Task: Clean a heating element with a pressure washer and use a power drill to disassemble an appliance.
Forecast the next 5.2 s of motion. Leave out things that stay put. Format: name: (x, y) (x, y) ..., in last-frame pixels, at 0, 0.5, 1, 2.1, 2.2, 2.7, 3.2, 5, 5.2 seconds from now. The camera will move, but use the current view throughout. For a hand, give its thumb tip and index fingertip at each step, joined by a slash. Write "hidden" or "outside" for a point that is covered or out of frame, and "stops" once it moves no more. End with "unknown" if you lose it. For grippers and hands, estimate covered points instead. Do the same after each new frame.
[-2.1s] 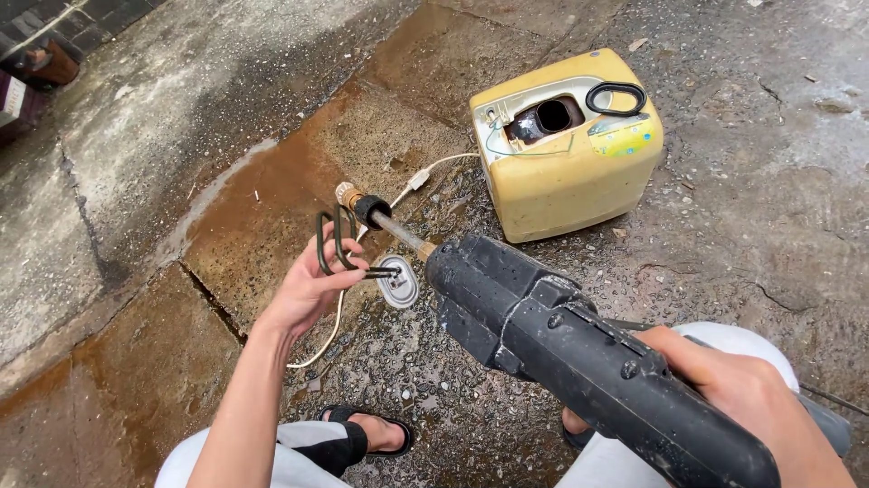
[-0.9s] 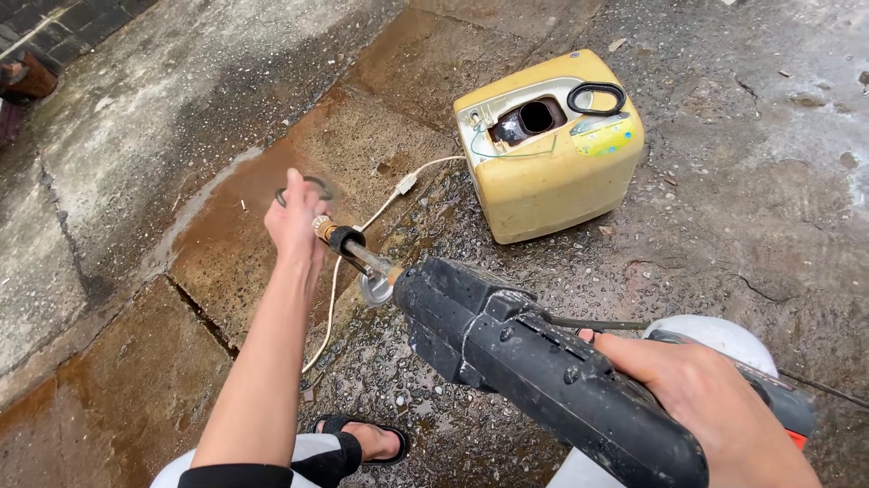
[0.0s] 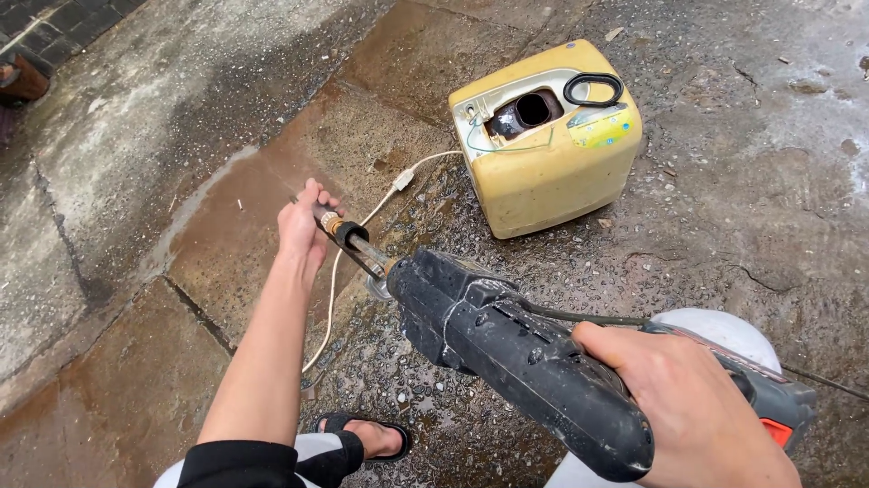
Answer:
black cordless pressure washer gun: (502, 346) (492, 344) (487, 353) (481, 341) (478, 341) (480, 340) (483, 344) hidden (780, 232)
coiled metal heating element: (339, 237) (331, 213) (322, 243) (313, 224) (305, 230) (291, 257) (286, 256) (117, 226) (84, 234)
left hand: (316, 182)/(322, 188) (326, 187)/(315, 180) (283, 188)/(313, 206) (339, 226)/(334, 247) (337, 240)/(322, 256) (329, 270)/(318, 276) (313, 269)/(316, 272) (131, 211)/(136, 216) (83, 227)/(101, 219)
right hand: (584, 415)/(588, 392) (565, 404)/(577, 383) (560, 403)/(573, 385) (549, 394)/(563, 375) (550, 396)/(559, 373) (557, 399)/(562, 374) (557, 404)/(564, 380) unknown

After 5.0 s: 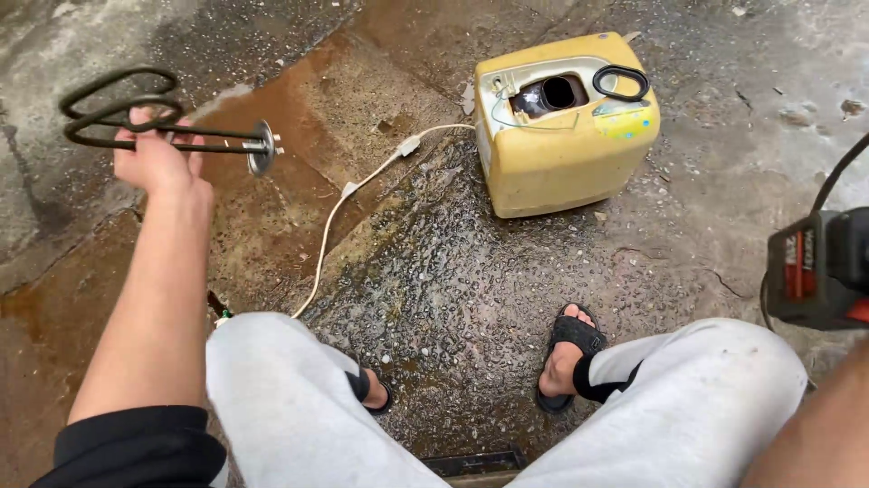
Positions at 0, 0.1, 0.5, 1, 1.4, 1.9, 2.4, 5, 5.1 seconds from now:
black cordless pressure washer gun: hidden (778, 240) (761, 251) (791, 325) (753, 319) (748, 330) (779, 324) hidden (763, 295)
coiled metal heating element: (166, 129) (131, 129) (289, 234) (315, 285) (335, 365) (339, 374) (390, 229) stops
left hand: (146, 123)/(152, 129) (94, 130)/(115, 125) (248, 227)/(261, 213) (334, 300)/(336, 316) (357, 373)/(334, 400) (346, 384)/(335, 390) (403, 186)/(395, 150) (342, 214)/(338, 218) (366, 123)/(377, 132)

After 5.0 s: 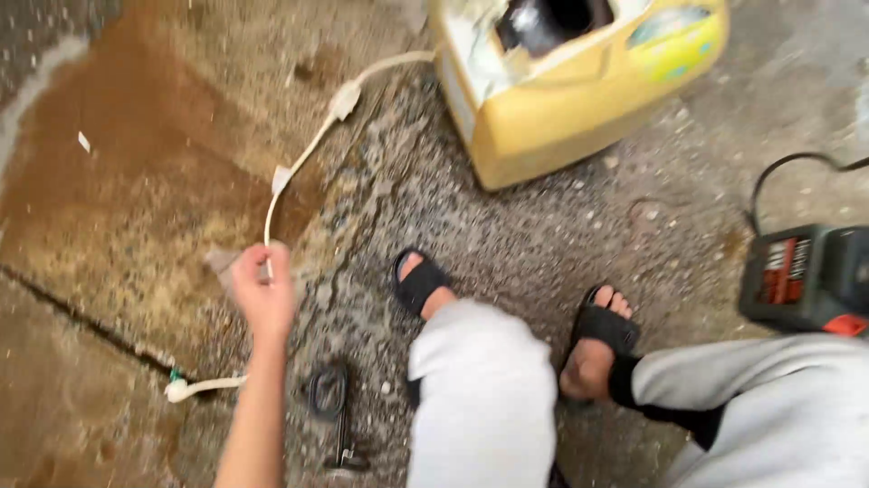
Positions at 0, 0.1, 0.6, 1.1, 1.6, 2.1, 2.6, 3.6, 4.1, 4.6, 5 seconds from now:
black cordless pressure washer gun: hidden (856, 293) outside outside outside outside outside outside outside outside outside
yellow water heater tank: (570, 61) (570, 61) (596, 19) (615, 8) (626, 20) (580, 209) (593, 233) (632, 271) stops
left hand: (277, 250)/(274, 254) (268, 129)/(291, 129) (663, 81)/(592, 29) (660, 77)/(585, 40) (687, 96)/(599, 39) (665, 266)/(561, 219) (637, 267)/(567, 232) (500, 400)/(577, 322) (431, 330)/(428, 299) (795, 384)/(740, 368) (688, 319)/(681, 298)

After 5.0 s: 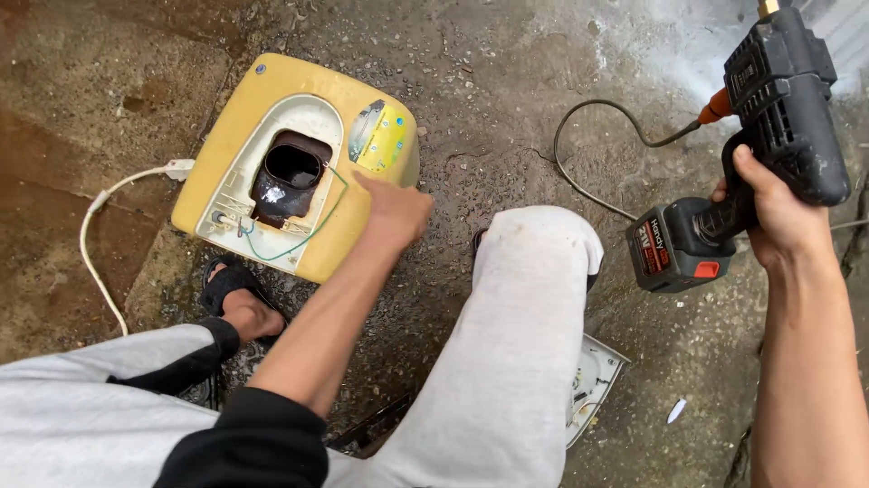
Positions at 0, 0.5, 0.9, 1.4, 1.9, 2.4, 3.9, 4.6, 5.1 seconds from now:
black cordless pressure washer gun: (779, 115) (783, 97) (729, 75) (429, 192) (391, 192) (386, 195) (370, 200) (391, 201) (405, 215)
left hand: (418, 223)/(419, 212) (480, 162)/(457, 154) (415, 276)/(393, 272) (373, 361)/(364, 345) (379, 357)/(363, 338) (368, 353)/(355, 337) (362, 354)/(350, 340) (365, 356)/(352, 342) (370, 358)/(358, 341)
right hand: (735, 151)/(742, 149) (760, 112)/(754, 119) (712, 61)/(709, 86) (462, 235)/(477, 231) (430, 231)/(446, 232) (418, 234)/(423, 232) (403, 235)/(417, 245) (421, 239)/(437, 250) (439, 253)/(454, 261)

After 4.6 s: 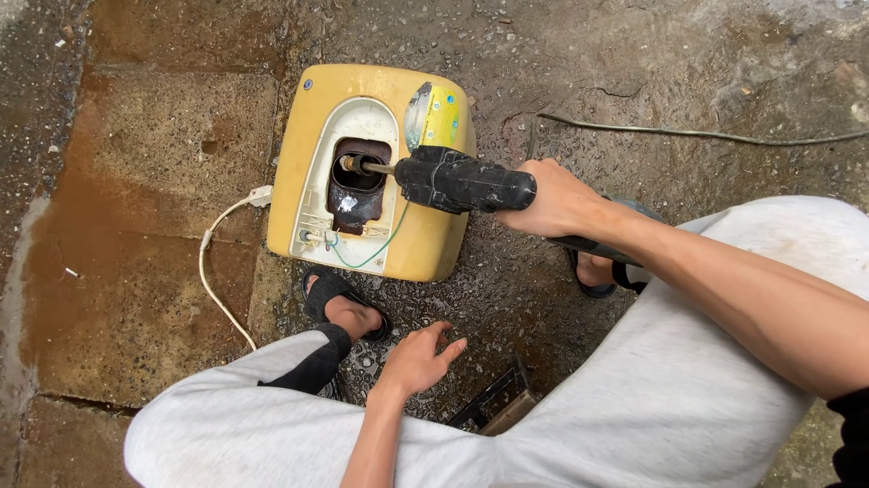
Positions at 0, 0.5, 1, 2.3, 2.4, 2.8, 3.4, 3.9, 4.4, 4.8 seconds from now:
black cordless pressure washer gun: (459, 183) (476, 193) (457, 185) (404, 81) (395, 77) (391, 70) (392, 83) (432, 201) (423, 234) (413, 241)
left hand: (464, 340)/(448, 327) (469, 341)/(453, 325) (474, 343)/(455, 326) (447, 361)/(430, 350) (444, 358)/(427, 349) (444, 353)/(428, 346) (442, 353)/(424, 346) (483, 340)/(466, 322) (487, 372)/(470, 360) (479, 362)/(466, 349)
right hand: (498, 214)/(516, 222) (519, 225)/(537, 229) (506, 211)/(523, 215) (451, 94)/(465, 84) (444, 91)/(458, 79) (441, 87)/(453, 75) (443, 98)/(455, 87) (471, 237)/(475, 240) (450, 284)/(458, 292) (444, 287)/(454, 298)

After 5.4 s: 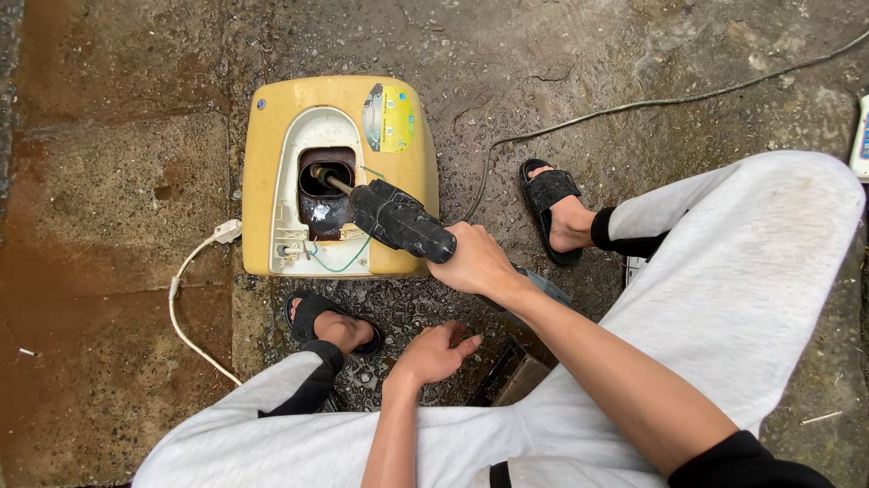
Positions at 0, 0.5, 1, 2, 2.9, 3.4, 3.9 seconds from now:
black cordless pressure washer gun: (399, 221) (402, 218) (414, 177) (509, 46) outside outside (486, 68)
yellow water heater tank: (339, 176) (339, 176) (339, 176) (339, 176) (335, 175) (326, 155) (323, 155)
left hand: (477, 336)/(461, 329) (474, 334)/(459, 327) (470, 337)/(456, 328) (460, 322)/(441, 316) (360, 293)/(352, 189) (427, 187)/(334, 151) (416, 166)/(345, 146)
right hand: (435, 259)/(444, 270) (433, 256)/(439, 262) (451, 212)/(460, 214) (535, 92)/(558, 88) (514, 38)/(550, 44) (536, 20)/(547, 5) (521, 102)/(515, 91)

